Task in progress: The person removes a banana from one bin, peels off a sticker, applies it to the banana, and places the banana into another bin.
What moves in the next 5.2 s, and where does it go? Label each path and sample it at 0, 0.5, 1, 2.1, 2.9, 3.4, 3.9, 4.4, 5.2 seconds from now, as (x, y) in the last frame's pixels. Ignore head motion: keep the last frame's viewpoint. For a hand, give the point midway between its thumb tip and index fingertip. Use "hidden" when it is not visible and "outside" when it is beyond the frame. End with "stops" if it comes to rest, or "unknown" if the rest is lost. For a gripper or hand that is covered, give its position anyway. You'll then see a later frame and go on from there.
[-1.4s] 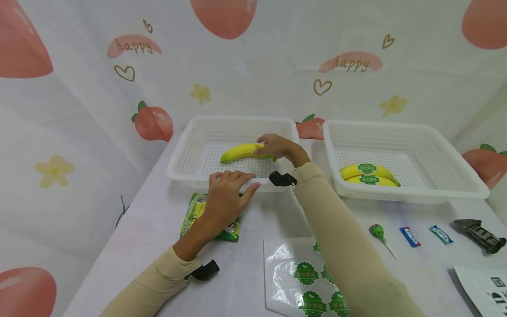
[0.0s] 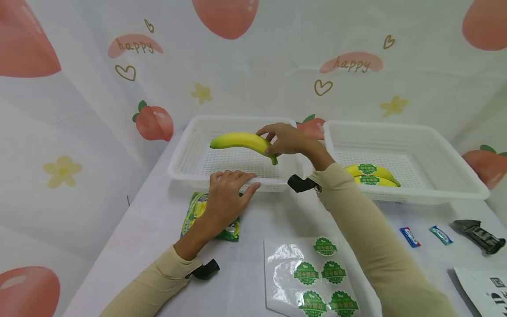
yellow banana: (243, 140) (279, 159) (308, 203) (307, 209) (307, 210) (309, 205) stops
white sticker sheet: (310, 278) (310, 278) (310, 278) (310, 278) (307, 274) (297, 258) (296, 250) (299, 259) (304, 277)
round green sticker: (325, 247) (325, 247) (325, 247) (325, 247) (322, 245) (315, 230) (308, 216) (311, 221) (306, 215)
left hand: (255, 182) (255, 182) (257, 180) (306, 244) (306, 249) (302, 234) (299, 224) (301, 237) (302, 218)
right hand: (258, 145) (300, 164) (326, 208) (321, 212) (322, 213) (321, 211) (317, 223) (322, 223) (316, 225)

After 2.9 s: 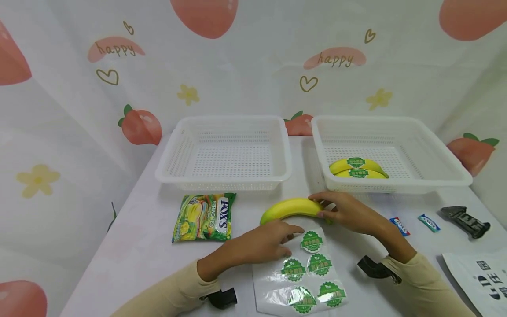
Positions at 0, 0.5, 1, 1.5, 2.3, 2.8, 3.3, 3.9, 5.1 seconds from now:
white sticker sheet: (298, 271) (287, 256) (286, 248) (289, 256) (296, 274) stops
round green sticker: (312, 241) (305, 227) (296, 213) (300, 218) (295, 212) (296, 212) (298, 203) (296, 205) (296, 209)
left hand: (297, 246) (291, 231) (288, 222) (291, 235) (291, 215) (291, 209) (294, 202) (292, 204) (294, 212)
right hand: (312, 209) (310, 208) (306, 220) (310, 219) (304, 222) (303, 212) (305, 204) (303, 205) (295, 214)

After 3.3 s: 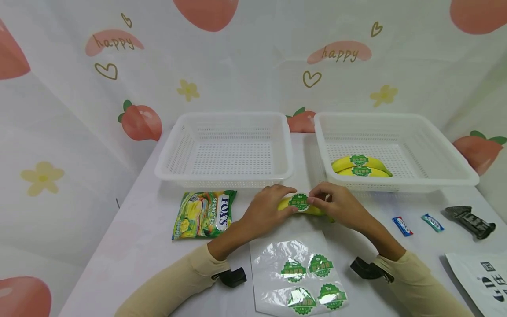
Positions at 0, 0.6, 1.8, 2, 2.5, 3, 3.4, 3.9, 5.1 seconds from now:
yellow banana: (299, 205) (299, 206) (300, 208) (300, 209) (301, 210) (303, 211) (313, 216) (315, 214) (368, 134)
round green sticker: (299, 202) (297, 203) (298, 208) (299, 209) (299, 210) (301, 210) (309, 216) (315, 213) (370, 133)
left hand: (296, 201) (294, 202) (295, 211) (294, 211) (295, 212) (297, 210) (329, 185) (332, 170) (333, 171)
right hand: (307, 203) (305, 203) (297, 213) (299, 213) (301, 214) (311, 215) (318, 221) (328, 219) (386, 139)

